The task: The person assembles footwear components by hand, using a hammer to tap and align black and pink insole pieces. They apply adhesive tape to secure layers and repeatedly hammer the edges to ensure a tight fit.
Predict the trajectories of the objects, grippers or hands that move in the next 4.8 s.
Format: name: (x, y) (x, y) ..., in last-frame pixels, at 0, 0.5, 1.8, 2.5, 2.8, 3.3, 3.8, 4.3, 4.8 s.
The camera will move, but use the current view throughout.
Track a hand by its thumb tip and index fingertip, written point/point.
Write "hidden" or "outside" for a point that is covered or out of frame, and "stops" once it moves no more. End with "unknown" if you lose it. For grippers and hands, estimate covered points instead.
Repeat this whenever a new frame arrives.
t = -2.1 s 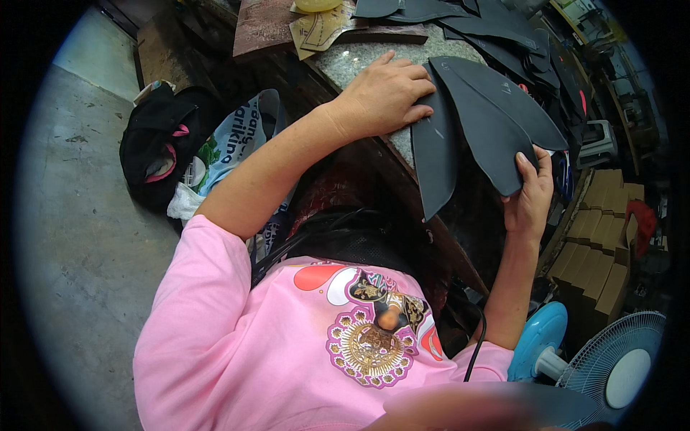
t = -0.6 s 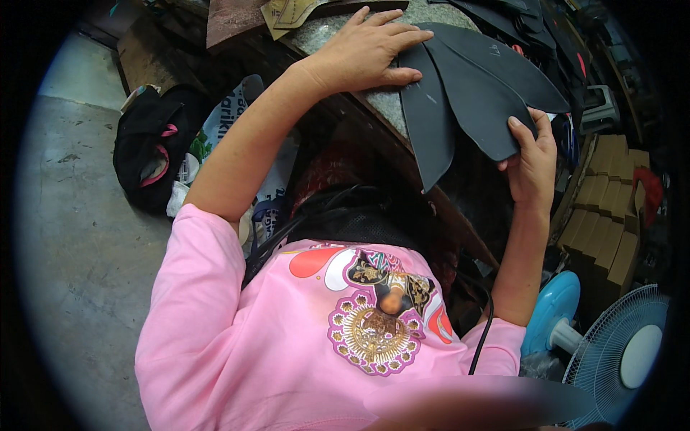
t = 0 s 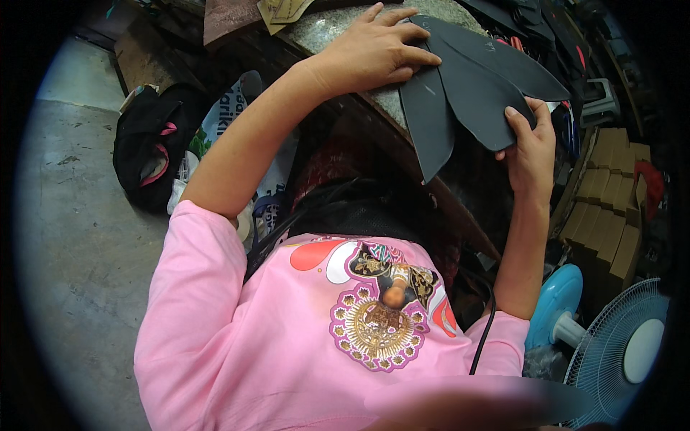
black three-panel shoe upper: (471, 83) (470, 78) (482, 81) (483, 80) (480, 65) (468, 103) (429, 123) (429, 119) (420, 124)
cobbler's hammer: hidden hidden hidden hidden hidden hidden (512, 160) (497, 89) (454, 97)
left hand: (410, 73)/(434, 57) (408, 64)/(429, 44) (450, 97)/(449, 82) (453, 100)/(454, 74) (454, 102)/(457, 71) (421, 113)/(432, 78) (396, 70)/(413, 31) (399, 57)/(408, 41) (394, 57)/(404, 45)
right hand: (508, 104)/(513, 98) (505, 101)/(509, 93) (497, 111)/(527, 96) (508, 112)/(531, 98) (517, 115)/(526, 98) (508, 225)/(500, 185) (513, 175)/(525, 157) (517, 141)/(525, 105) (479, 126)/(480, 94)

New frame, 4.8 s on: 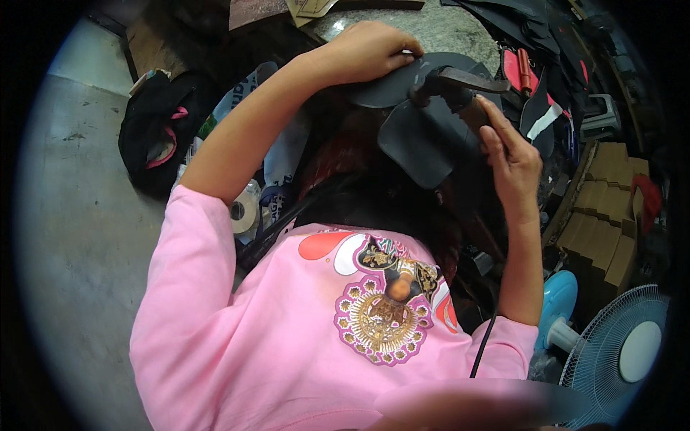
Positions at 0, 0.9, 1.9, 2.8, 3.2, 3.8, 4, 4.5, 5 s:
black three-panel shoe upper: (429, 124) (412, 123) (416, 119) (437, 104) (439, 101) (440, 100) (438, 101) (428, 104) (432, 94)
cobbler's hammer: (464, 99) (504, 91) (505, 88) (482, 88) (472, 90) (504, 64) (541, 57) (503, 64) (506, 82)
left hand: (409, 59)/(418, 49) (395, 57)/(406, 54) (396, 50)/(409, 47) (416, 46)/(424, 38) (419, 45)/(424, 35) (413, 44)/(420, 34) (411, 43)/(420, 37) (399, 43)/(408, 38) (399, 35)/(408, 30)
right hand: (485, 127)/(487, 98) (519, 117)/(529, 92) (530, 113)/(535, 97) (500, 111)/(506, 83) (490, 115)/(496, 82) (515, 84)/(521, 68) (537, 83)/(541, 64) (522, 78)/(525, 63) (521, 103)/(527, 84)

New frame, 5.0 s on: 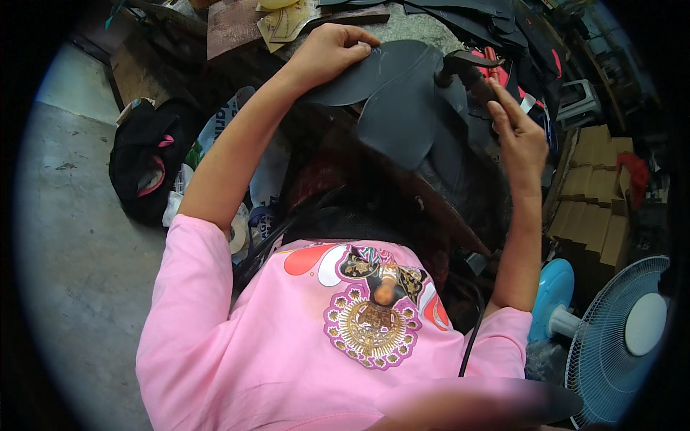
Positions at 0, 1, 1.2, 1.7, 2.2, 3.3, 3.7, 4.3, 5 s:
black three-panel shoe upper: (404, 103) (411, 68) (412, 73) (404, 59) (403, 58) (395, 71) (401, 76) stops
cobbler's hammer: (475, 82) (482, 115) (475, 124) (460, 117) (433, 108) (397, 84) (403, 72) (418, 96) (504, 180)
left hand: (367, 49)/(376, 43) (359, 31)/(362, 24) (362, 31)/(368, 22) (351, 24)/(355, 15) (358, 24)/(361, 16) (367, 30)/(369, 21) (366, 32)/(369, 24) (368, 39)/(372, 29) (360, 39)/(364, 30)
right hand: (491, 101)/(496, 82) (498, 139)/(505, 116) (487, 149)/(493, 125) (479, 137)/(485, 113) (463, 131)/(467, 101) (429, 105)/(426, 74) (431, 89)/(429, 60) (439, 122)/(440, 93) (510, 201)/(521, 193)

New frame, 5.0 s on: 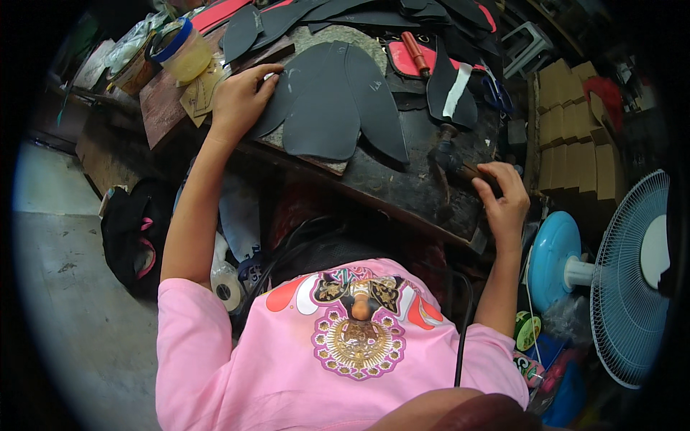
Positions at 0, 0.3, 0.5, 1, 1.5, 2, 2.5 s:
white tape strip: (457, 89) (457, 89) (457, 89) (449, 90) (482, 21) (450, 86) (450, 75)
right hand: (475, 179)/(484, 168) (457, 144)/(464, 125) (434, 122)/(440, 96) (451, 111)/(449, 102) (500, 58)/(498, 40) (466, 75)/(464, 67) (458, 109)/(458, 94)

